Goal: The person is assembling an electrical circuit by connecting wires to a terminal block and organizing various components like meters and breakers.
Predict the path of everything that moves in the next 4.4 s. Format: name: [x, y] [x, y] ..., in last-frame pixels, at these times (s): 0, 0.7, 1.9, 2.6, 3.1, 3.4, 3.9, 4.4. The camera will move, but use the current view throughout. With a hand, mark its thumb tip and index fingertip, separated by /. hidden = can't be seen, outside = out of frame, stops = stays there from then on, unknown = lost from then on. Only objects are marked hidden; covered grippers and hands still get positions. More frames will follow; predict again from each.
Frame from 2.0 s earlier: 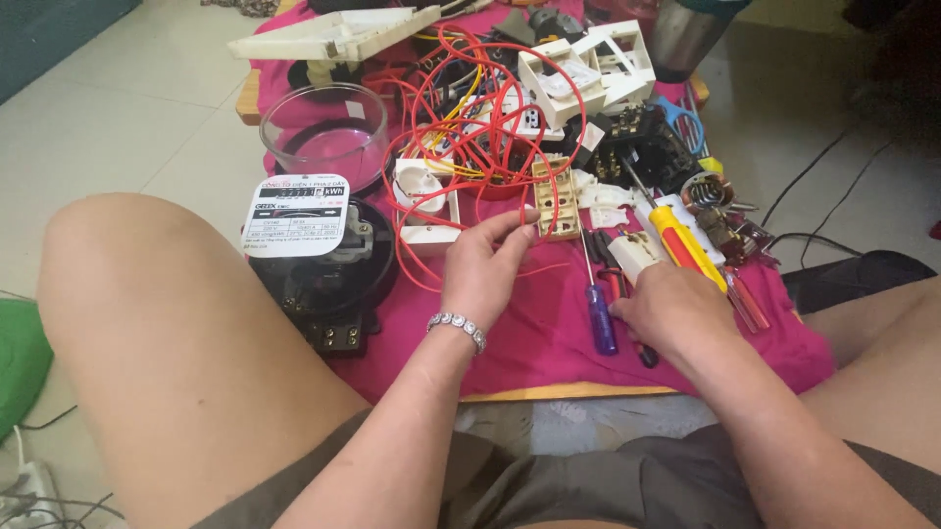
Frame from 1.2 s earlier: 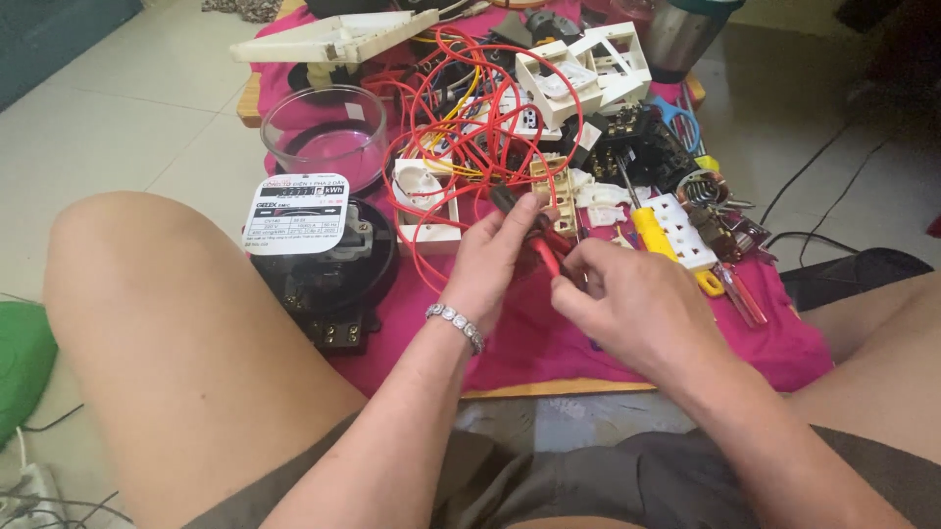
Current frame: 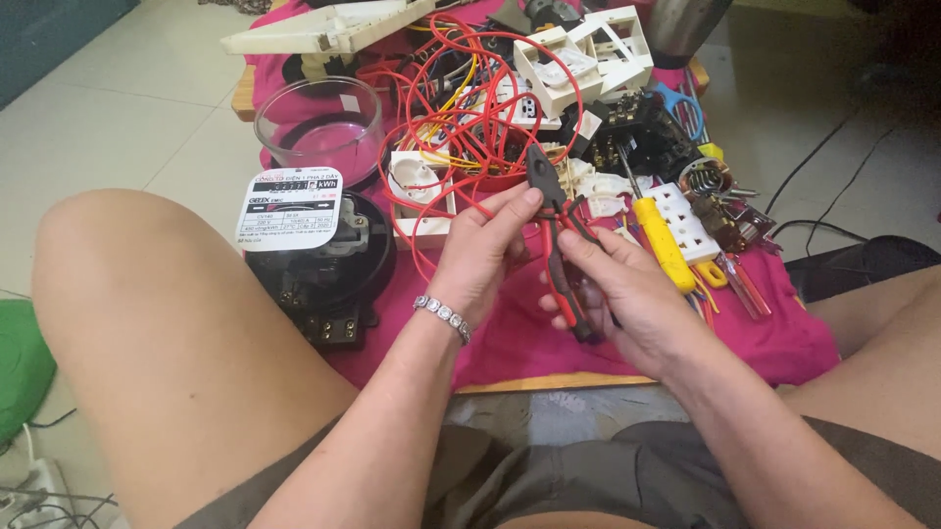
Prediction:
red and black pliers: [559, 228] [557, 228] [615, 208] [556, 239] stops
left hand: [542, 195]/[537, 186] [530, 197]/[533, 194] [533, 235]/[535, 222] [514, 206]/[519, 201] [519, 211]/[524, 206] stops
right hand: [567, 234]/[560, 242] [545, 298]/[554, 248] [580, 239]/[583, 216] [531, 273]/[538, 282] [533, 287]/[556, 250] [533, 288]/[551, 250] [534, 291]/[557, 248] [537, 289]/[559, 248]

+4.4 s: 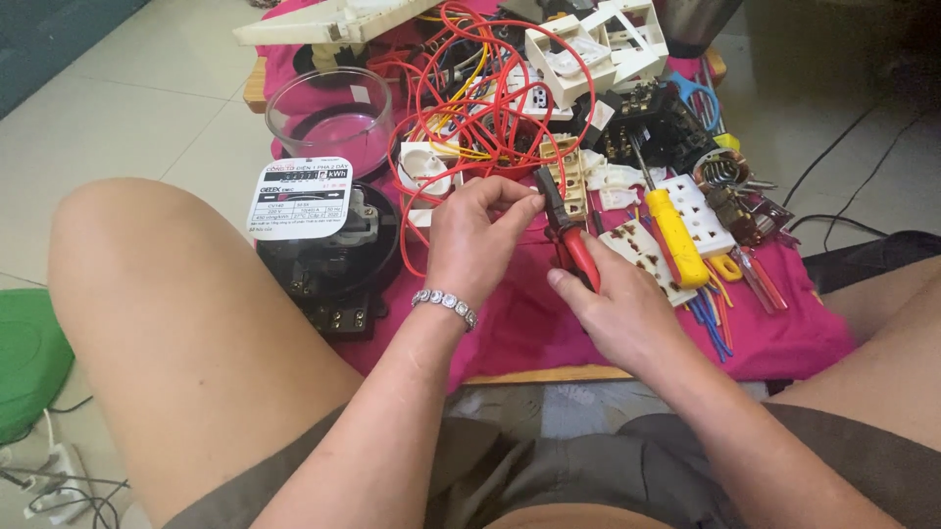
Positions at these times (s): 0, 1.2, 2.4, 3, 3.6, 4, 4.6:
right hand: [550, 281]/[573, 240] [568, 278]/[574, 229] [562, 278]/[576, 218] [558, 281]/[573, 208] [555, 276]/[572, 206] [554, 276]/[577, 207] [554, 274]/[580, 202]

